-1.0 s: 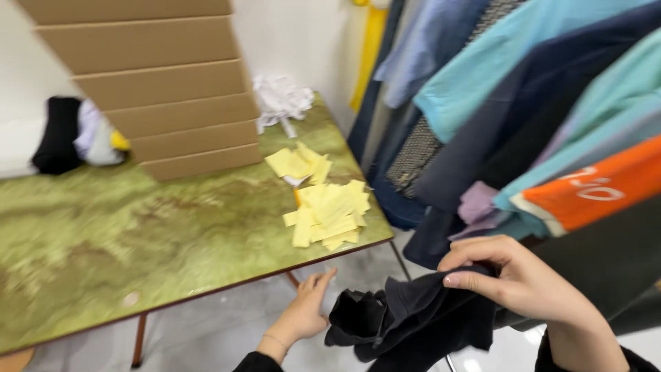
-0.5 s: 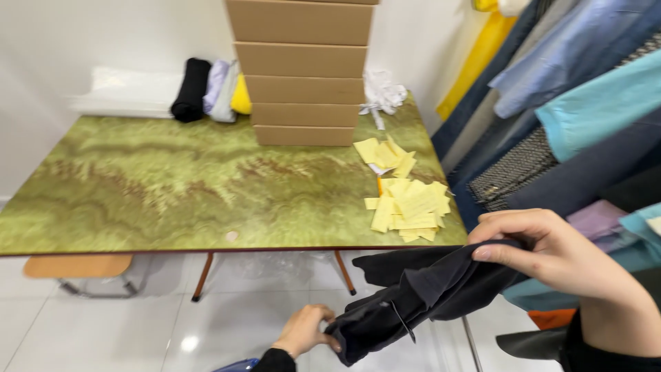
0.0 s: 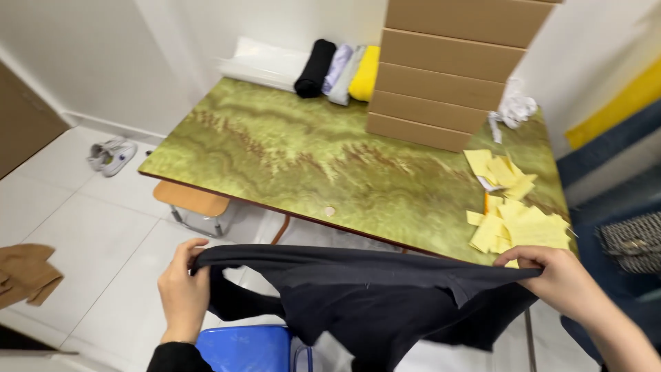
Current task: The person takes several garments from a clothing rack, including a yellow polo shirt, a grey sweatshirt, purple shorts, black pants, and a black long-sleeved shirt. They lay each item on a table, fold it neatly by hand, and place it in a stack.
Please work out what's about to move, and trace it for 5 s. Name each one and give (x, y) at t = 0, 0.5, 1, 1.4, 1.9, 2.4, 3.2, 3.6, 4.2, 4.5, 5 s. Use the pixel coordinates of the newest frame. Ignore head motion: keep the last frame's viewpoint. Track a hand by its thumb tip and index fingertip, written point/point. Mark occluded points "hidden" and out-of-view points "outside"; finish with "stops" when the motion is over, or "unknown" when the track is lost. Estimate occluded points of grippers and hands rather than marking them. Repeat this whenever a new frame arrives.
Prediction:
black long-sleeved shirt: (370, 305) (312, 213) (289, 161) (292, 145) (299, 176) (297, 170) (284, 149) (287, 166) (288, 182) (286, 179) (290, 196)
left hand: (205, 268)/(207, 246) (145, 182)/(150, 179) (122, 105)/(132, 109) (216, 81)/(215, 91) (248, 110)/(239, 123) (203, 153)/(193, 152) (214, 113)/(236, 121) (234, 141)/(246, 150) (229, 146)/(241, 153) (227, 139)/(239, 149) (223, 158)/(214, 152)
right hand: (516, 282)/(501, 268) (460, 194)/(460, 190) (432, 144)/(428, 139) (383, 113)/(388, 115) (378, 144)/(382, 157) (317, 172)/(332, 159) (270, 167)/(284, 149) (278, 176)/(280, 183) (314, 229)/(316, 234) (330, 227)/(331, 236) (305, 227)/(313, 218)

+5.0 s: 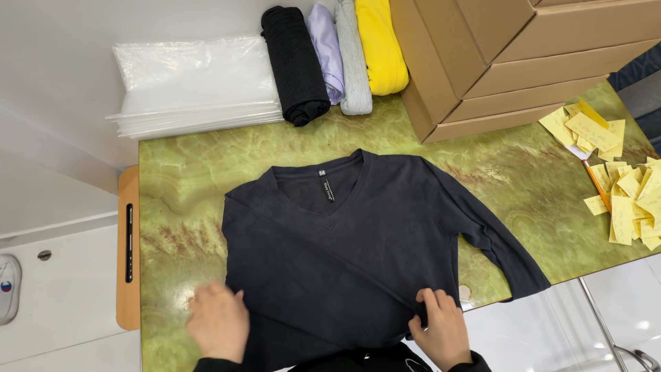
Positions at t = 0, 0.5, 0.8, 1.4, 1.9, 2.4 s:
left hand: (245, 290)/(225, 289) (282, 237)/(266, 210) (280, 238)/(265, 211) (280, 240)/(262, 212) (328, 237)/(321, 221) (419, 297)/(401, 307)
right hand: (418, 318)/(419, 300) (433, 333)/(433, 319) (449, 330)/(448, 323) (539, 273)/(546, 272) (570, 223)/(566, 222) (449, 249)/(422, 252)

